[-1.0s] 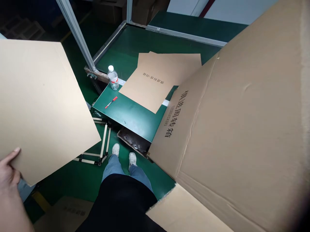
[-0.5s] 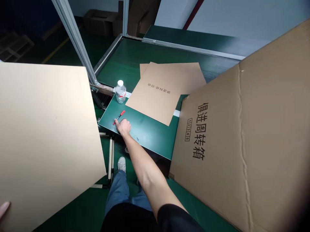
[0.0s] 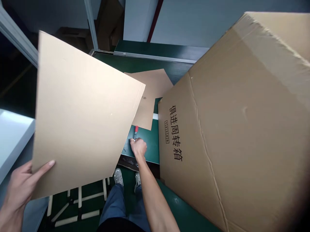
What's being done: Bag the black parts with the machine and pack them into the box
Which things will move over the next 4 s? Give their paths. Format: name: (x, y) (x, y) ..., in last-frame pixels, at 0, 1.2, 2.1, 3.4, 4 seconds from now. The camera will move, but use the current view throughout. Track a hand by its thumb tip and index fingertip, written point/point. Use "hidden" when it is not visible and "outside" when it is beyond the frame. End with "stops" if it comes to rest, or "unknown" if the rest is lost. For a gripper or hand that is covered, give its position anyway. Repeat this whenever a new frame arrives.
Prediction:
red marker pen: (135, 135) (135, 140) (117, 145) stops
right hand: (132, 140)/(133, 142) (131, 140)/(133, 146) (112, 141)/(115, 146) (111, 143)/(114, 147) (114, 141)/(117, 145)

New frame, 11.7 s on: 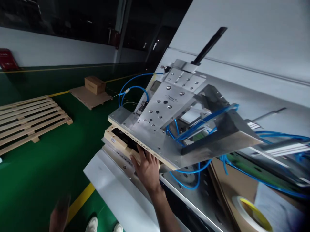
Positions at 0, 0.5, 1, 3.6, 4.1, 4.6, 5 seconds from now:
right hand: (133, 154)/(137, 144) (135, 164)/(142, 154) outside unknown

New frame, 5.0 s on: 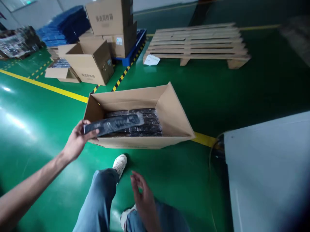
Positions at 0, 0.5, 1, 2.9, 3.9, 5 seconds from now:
long black part in clear plastic bag: (114, 124) outside outside (99, 221) (104, 206) (93, 213)
left hand: (99, 130)/(91, 126) outside outside unknown
right hand: (132, 177)/(130, 171) outside/(111, 228) unknown

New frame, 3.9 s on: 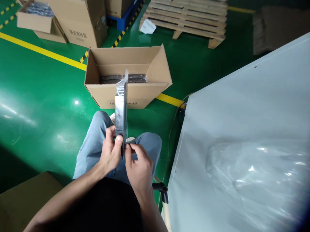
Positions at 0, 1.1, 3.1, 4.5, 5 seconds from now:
long black part in clear plastic bag: (121, 116) (115, 119) (123, 170) (110, 144) (115, 154)
right hand: (129, 145)/(126, 145) (138, 145)/(135, 147) (158, 136)/(158, 141) (132, 164)/(124, 153) (142, 148)/(151, 130)

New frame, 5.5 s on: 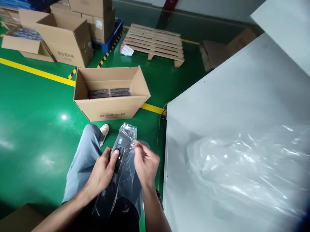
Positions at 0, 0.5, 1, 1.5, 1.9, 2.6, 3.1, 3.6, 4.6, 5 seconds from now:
long black part in clear plastic bag: (113, 171) (114, 168) (105, 181) (109, 175) (111, 171) (103, 145) (93, 148) (96, 154) (102, 144) (106, 148)
left hand: (118, 149)/(117, 156) (116, 151)/(115, 154) (115, 149)/(118, 159) (113, 149)/(118, 153) (121, 153)/(121, 151) (109, 138)/(106, 138) (94, 129)/(96, 131) (86, 127)/(102, 132) (111, 150)/(113, 137) (113, 150)/(113, 140)
right hand: (137, 144)/(132, 140) (137, 141)/(135, 141) (142, 141)/(143, 145) (134, 139)/(130, 135) (142, 141)/(136, 140) (120, 153)/(131, 140) (120, 157)/(116, 157) (137, 159)/(134, 161) (117, 126)/(112, 129) (134, 90)/(131, 93)

